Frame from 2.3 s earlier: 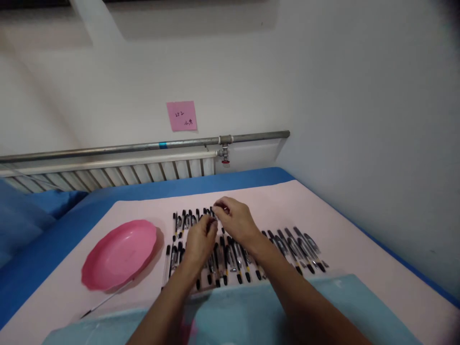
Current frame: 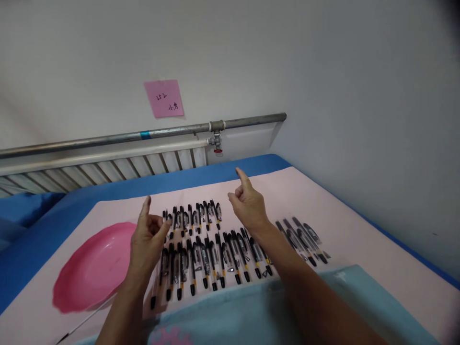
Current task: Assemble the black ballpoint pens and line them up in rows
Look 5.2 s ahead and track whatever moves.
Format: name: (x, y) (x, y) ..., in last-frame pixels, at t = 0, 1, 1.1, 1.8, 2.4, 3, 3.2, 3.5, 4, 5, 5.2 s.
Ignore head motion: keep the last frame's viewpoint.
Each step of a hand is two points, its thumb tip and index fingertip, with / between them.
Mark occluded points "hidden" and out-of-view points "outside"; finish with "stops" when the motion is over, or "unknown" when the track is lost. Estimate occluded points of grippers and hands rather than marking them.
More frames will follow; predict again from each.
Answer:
black ballpoint pen barrel: (164, 217) (165, 213) (176, 206) (214, 205) (211, 207) (210, 208) (209, 208) (210, 208) (201, 216) (187, 224) (186, 223)
thin black ink refill: hidden hidden hidden (165, 221) (165, 221) (165, 221) (165, 221) (165, 220) (184, 208) (155, 198) (156, 198)
left hand: (168, 219)/(147, 199) (166, 221)/(161, 215) (178, 217)/(172, 211) (167, 226)/(164, 227) (164, 230)/(164, 229) (164, 230)/(163, 227) (165, 229)/(162, 227) (165, 227)/(160, 223) (183, 215)/(179, 211) (159, 199)/(160, 197) (161, 200)/(162, 196)
right hand: (234, 194)/(237, 169) (219, 203)/(213, 195) (212, 206)/(207, 201) (215, 199)/(217, 208) (213, 202)/(213, 209) (212, 203)/(211, 209) (212, 203)/(211, 209) (211, 204)/(210, 208) (203, 210)/(203, 216) (192, 228)/(188, 230) (192, 227)/(187, 229)

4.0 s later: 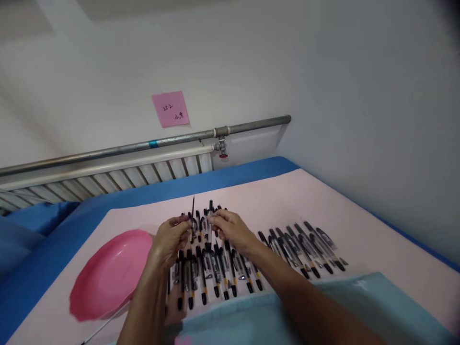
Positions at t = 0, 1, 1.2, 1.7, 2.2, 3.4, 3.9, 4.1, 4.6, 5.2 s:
black ballpoint pen barrel: (210, 222) (197, 231) (196, 230) (197, 230) (197, 228) (198, 229) (199, 228) (202, 220) (205, 220) (200, 227)
thin black ink refill: (193, 215) (165, 205) (166, 205) (172, 206) (171, 206) (170, 205) (178, 205) (189, 201) (194, 206) hidden
left hand: (192, 222)/(187, 217) (169, 207)/(169, 204) (171, 207)/(171, 203) (175, 207)/(175, 205) (174, 206)/(174, 205) (173, 205)/(173, 205) (181, 208)/(183, 206) (169, 207)/(177, 206) (173, 244)/(178, 238) (176, 225)/(175, 223)
right hand: (211, 217)/(211, 222) (201, 234)/(197, 237) (201, 234)/(197, 236) (202, 233)/(198, 236) (203, 232)/(201, 237) (203, 233)/(200, 238) (203, 231)/(199, 233) (205, 225)/(201, 226) (205, 224)/(202, 225) (202, 230)/(198, 232)

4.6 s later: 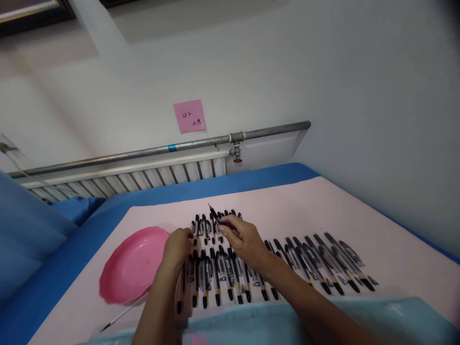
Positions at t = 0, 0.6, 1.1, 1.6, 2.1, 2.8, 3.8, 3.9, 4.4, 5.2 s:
black ballpoint pen barrel: (221, 222) (216, 228) (213, 234) (213, 233) (216, 228) (219, 227) (215, 232) (214, 235) (227, 219) (215, 229)
left hand: (188, 243)/(193, 238) (192, 225)/(192, 223) (197, 215)/(196, 211) (198, 216)/(198, 211) (203, 217)/(203, 215) (204, 217)/(204, 215) (197, 222)/(196, 221) (196, 223)/(196, 222) (187, 219)/(187, 216) (188, 217)/(189, 215)
right hand: (222, 227)/(219, 227) (219, 232)/(215, 233) (218, 237)/(214, 240) (219, 236)/(215, 239) (222, 233)/(222, 237) (222, 231)/(222, 233) (219, 235)/(219, 238) (217, 239)/(216, 237) (228, 221)/(226, 226) (219, 232)/(219, 236)

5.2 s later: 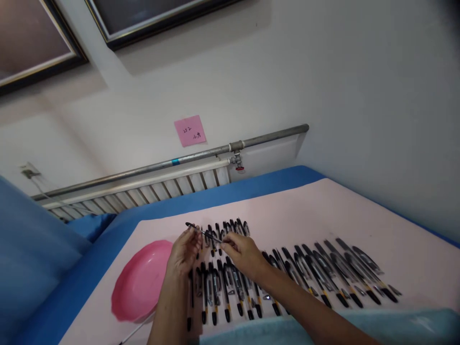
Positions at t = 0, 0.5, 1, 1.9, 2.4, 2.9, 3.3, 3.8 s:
black ballpoint pen barrel: (217, 241) (215, 237) (145, 242) (150, 283) stops
clear and black pen cap: (193, 227) (203, 228) (147, 232) (159, 262) stops
black ballpoint pen barrel: (198, 243) (198, 243) (198, 243) (193, 241) (233, 230) (235, 232) (224, 242) (221, 247)
thin black ink refill: hidden hidden hidden hidden (193, 246) (194, 241) (198, 229) (198, 225)
left hand: (193, 229)/(194, 227) (209, 231)/(205, 230) (148, 239)/(148, 234) (190, 247)/(192, 246) (231, 240)/(232, 235) (193, 245)/(193, 246) (198, 229)/(200, 231) (198, 224)/(197, 220)
right hand: (223, 243)/(223, 248) (224, 243)/(224, 246) (223, 239)/(221, 237) (223, 241)/(222, 244) (232, 224)/(230, 230) (233, 224)/(235, 234) (223, 240)/(231, 249) (220, 250)/(228, 258)

